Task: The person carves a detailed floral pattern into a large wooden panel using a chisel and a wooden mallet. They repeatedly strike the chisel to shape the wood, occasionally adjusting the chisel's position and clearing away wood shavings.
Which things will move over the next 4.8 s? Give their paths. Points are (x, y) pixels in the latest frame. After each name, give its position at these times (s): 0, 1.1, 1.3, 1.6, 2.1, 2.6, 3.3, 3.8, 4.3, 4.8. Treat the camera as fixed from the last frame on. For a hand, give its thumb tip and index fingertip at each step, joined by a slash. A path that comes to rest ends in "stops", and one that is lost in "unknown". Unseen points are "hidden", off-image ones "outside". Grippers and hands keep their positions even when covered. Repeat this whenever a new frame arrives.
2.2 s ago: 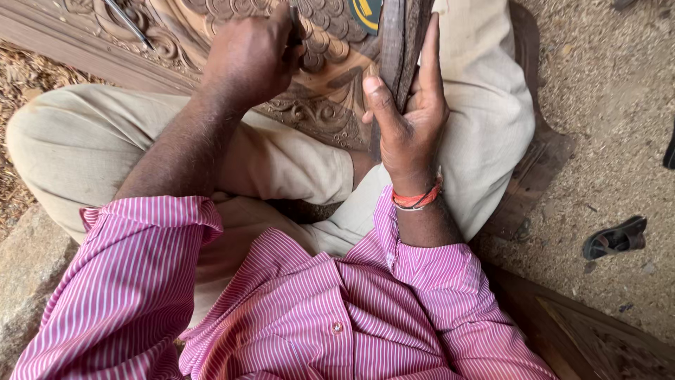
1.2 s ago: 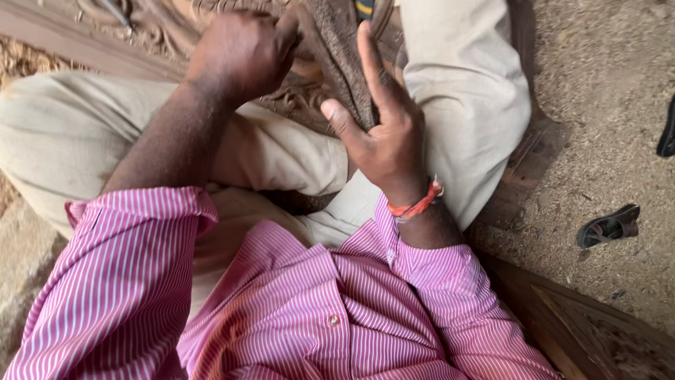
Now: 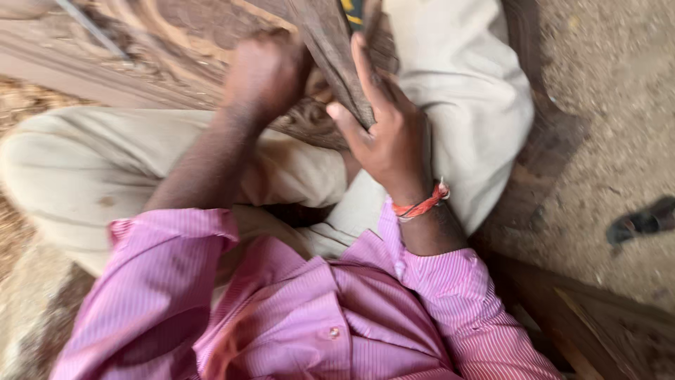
dark wooden mallet stick: (327, 37) outside outside (299, 3) outside (211, 17) (185, 37) outside outside outside
dark steel carving chisel: hidden outside outside outside outside (188, 17) outside outside outside hidden
left hand: (310, 53)/(297, 48) outside (208, 3)/outside unknown
right hand: (336, 106)/(374, 39) (330, 86)/(366, 22) (322, 87)/(357, 18) (298, 90)/(334, 17) (254, 82)/outside (246, 99)/(253, 20) (243, 111)/(236, 48) (310, 61)/outside (326, 59)/(375, 1) (333, 37)/outside

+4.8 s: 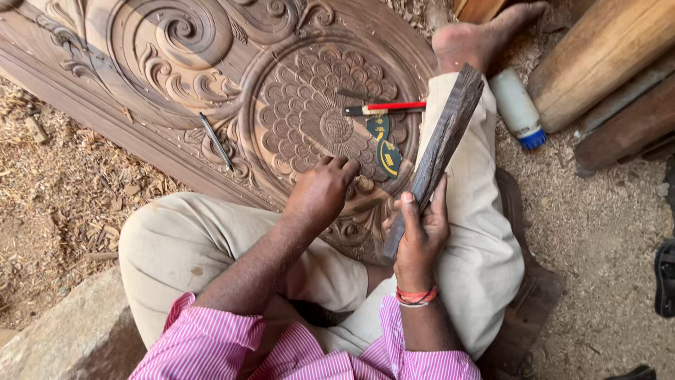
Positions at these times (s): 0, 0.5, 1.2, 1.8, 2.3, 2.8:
dark wooden mallet stick: (439, 153) (404, 154) (403, 140) (387, 130) (386, 133) (394, 140)
dark steel carving chisel: hidden hidden (259, 92) (258, 97) (299, 104) (338, 112)
left hand: (342, 185)/(348, 173) (359, 185)/(360, 169) (272, 97)/(270, 103) (256, 86)/(256, 84) (359, 112)/(356, 105) (332, 121)/(333, 116)
right hand: (407, 196)/(439, 170) (381, 191)/(409, 163) (377, 184)/(411, 155) (364, 185)/(398, 154) (366, 178)/(396, 152) (372, 184)/(403, 156)

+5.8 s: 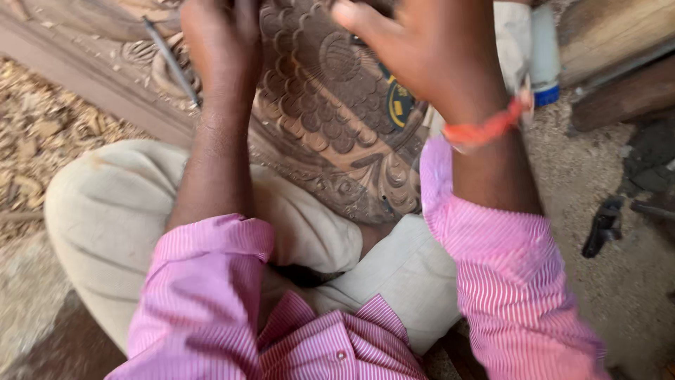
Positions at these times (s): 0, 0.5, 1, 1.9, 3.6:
dark wooden mallet stick: hidden (420, 72) (425, 52) outside outside

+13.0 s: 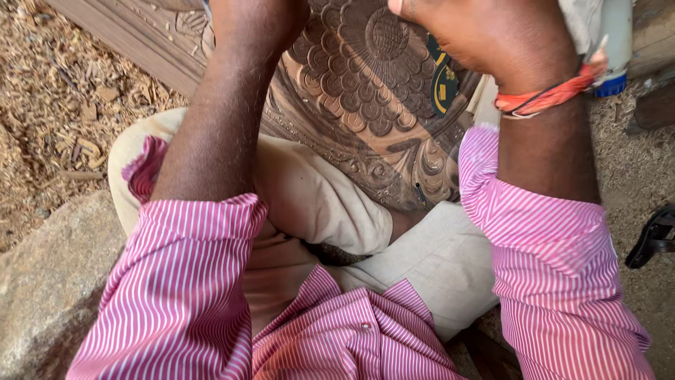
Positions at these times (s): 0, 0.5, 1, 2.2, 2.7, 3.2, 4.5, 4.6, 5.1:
dark wooden mallet stick: hidden hidden hidden (477, 125) (476, 124) (525, 145) (484, 154) (487, 157) (503, 161)
dark steel carving chisel: hidden hidden hidden (302, 65) (234, 24) (287, 50) (376, 98) (376, 94) (338, 74)

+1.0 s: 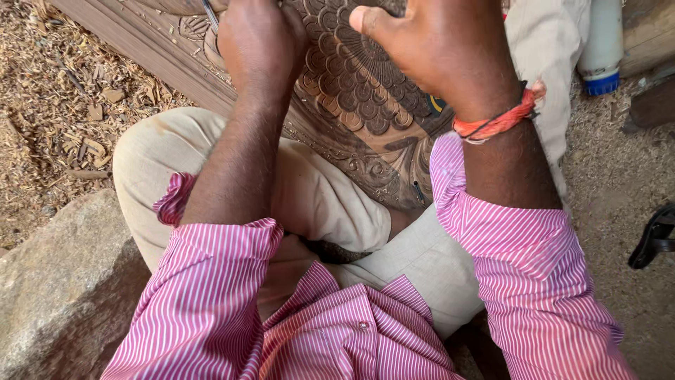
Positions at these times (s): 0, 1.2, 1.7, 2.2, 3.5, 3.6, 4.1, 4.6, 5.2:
dark wooden mallet stick: hidden (475, 118) (475, 118) (524, 137) (483, 146) (486, 149) (502, 153) (502, 128) (592, 157)
dark steel carving chisel: hidden (302, 63) (234, 24) (285, 47) (375, 94) (375, 90) (337, 71) (299, 52) (392, 58)
left hand: (283, 5)/(277, 4) (301, 61)/(291, 47) (238, 23)/(233, 17) (289, 32)/(281, 23) (377, 97)/(371, 87) (377, 92)/(370, 82) (318, 37)/(311, 33) (303, 55)/(295, 45) (395, 71)/(379, 64)
right hand: (362, 32)/(395, 4) (461, 142)/(456, 134) (460, 140)/(455, 135) (511, 135)/(506, 126) (465, 161)/(504, 122) (467, 163)/(507, 122) (482, 162)/(519, 127) (473, 162)/(520, 128) (531, 173)/(589, 160)

